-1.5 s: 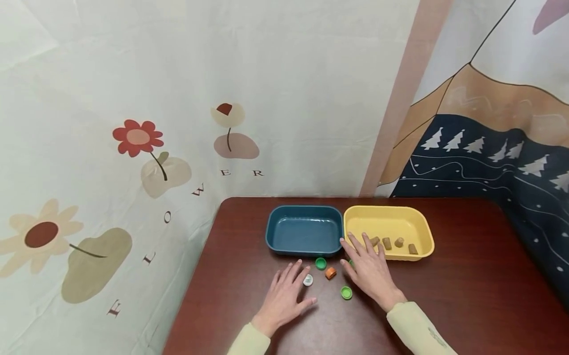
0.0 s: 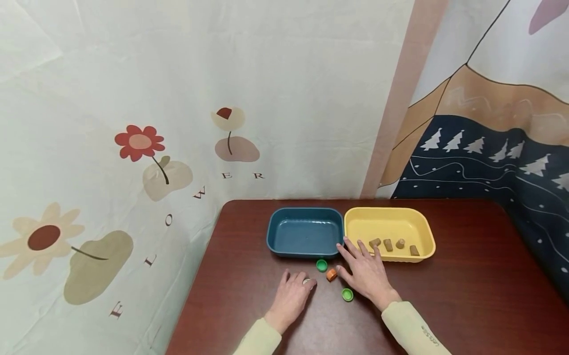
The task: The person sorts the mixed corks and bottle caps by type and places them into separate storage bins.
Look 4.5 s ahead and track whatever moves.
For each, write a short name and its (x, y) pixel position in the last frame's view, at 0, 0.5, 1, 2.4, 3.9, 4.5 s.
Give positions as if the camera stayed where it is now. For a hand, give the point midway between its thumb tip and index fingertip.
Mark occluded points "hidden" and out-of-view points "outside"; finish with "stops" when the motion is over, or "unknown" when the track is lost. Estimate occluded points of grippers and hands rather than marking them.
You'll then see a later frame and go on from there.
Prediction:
white bottle cap: (307, 281) (306, 273) (306, 263) (312, 232) stops
left hand: (305, 287) (304, 283) (298, 264) (307, 232) (311, 231) (328, 251)
right hand: (330, 257) (330, 257) (331, 257) (330, 257) (331, 255) (349, 248)

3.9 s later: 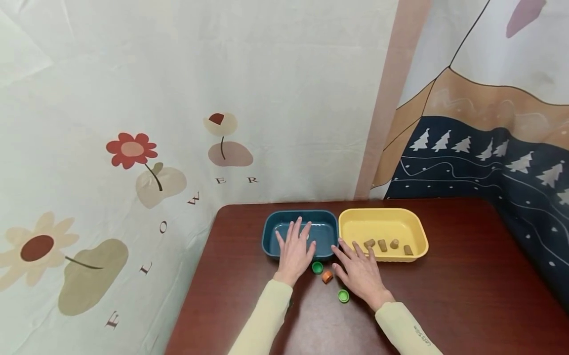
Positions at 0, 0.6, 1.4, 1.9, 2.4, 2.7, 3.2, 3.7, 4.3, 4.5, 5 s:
lime green bottle cap: (343, 296) (343, 296) (343, 296) (343, 295) (343, 294) (341, 295) (337, 296) (331, 296) (319, 282) (312, 272) (297, 253)
left hand: (305, 233) (322, 252) (345, 294) (348, 304) (344, 306) (339, 304) (334, 305) (331, 305) (314, 285) (306, 275) (290, 254)
right hand: (326, 257) (344, 249) (356, 254) (355, 255) (354, 256) (353, 255) (349, 256) (336, 255) (329, 255) stops

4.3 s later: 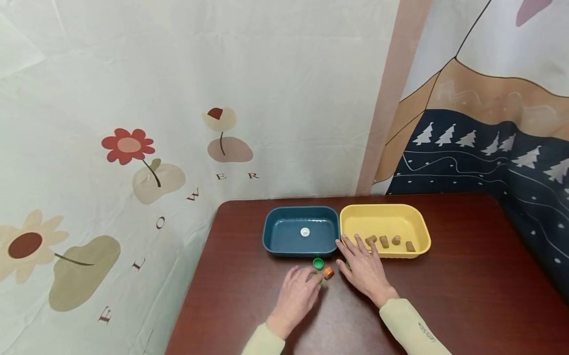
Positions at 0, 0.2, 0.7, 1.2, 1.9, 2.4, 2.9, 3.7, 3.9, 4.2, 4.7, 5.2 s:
lime green bottle cap: (320, 280) (312, 270) (297, 250) (296, 236) stops
left hand: (315, 283) (306, 272) (291, 251) (289, 236) (290, 232) (290, 233) (290, 234) (297, 229) (300, 232) (303, 240) (307, 252) (313, 269)

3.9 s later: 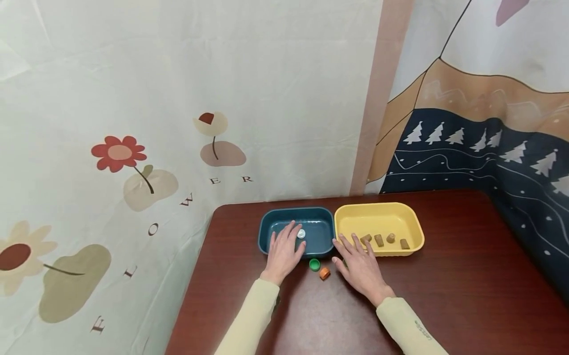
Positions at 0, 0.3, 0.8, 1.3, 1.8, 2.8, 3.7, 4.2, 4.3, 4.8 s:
left hand: (295, 234) (298, 242) (303, 254) (309, 270) (319, 287) (325, 285) (317, 290) (314, 289) (313, 287) (304, 274)
right hand: (327, 251) (333, 248) (346, 247) (348, 248) (349, 250) (348, 251) (348, 251) (347, 251) (347, 251) (334, 254)

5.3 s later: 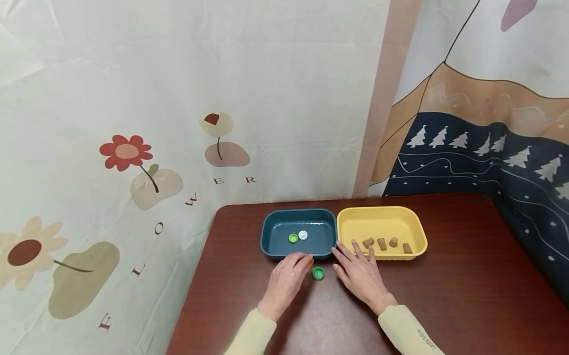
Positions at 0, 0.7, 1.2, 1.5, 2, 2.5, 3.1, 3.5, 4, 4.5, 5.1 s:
orange bottle cap: (310, 261) (308, 244) (309, 239) (311, 239) (313, 238) (309, 251) stops
left hand: (303, 264) (301, 245) (302, 240) (305, 240) (306, 239) (303, 235) (300, 234) (301, 240) (307, 257) (316, 278) (323, 289)

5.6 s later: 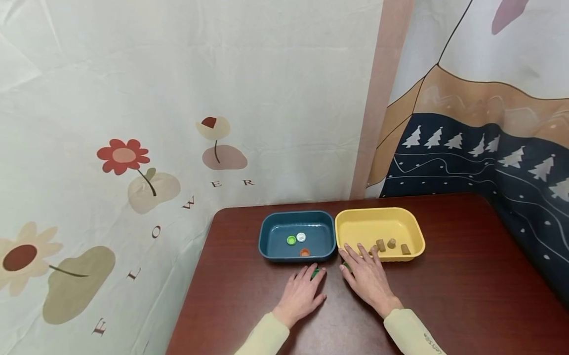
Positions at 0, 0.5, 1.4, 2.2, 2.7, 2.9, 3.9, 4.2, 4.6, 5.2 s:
dark green bottle cap: (316, 273) (314, 276) (316, 283) (316, 288) (309, 273) (305, 263) (293, 242) (292, 243) stops
left hand: (317, 284) (313, 283) (311, 287) (307, 290) (302, 274) (296, 265) (286, 242) (286, 243) (284, 244) (283, 247)

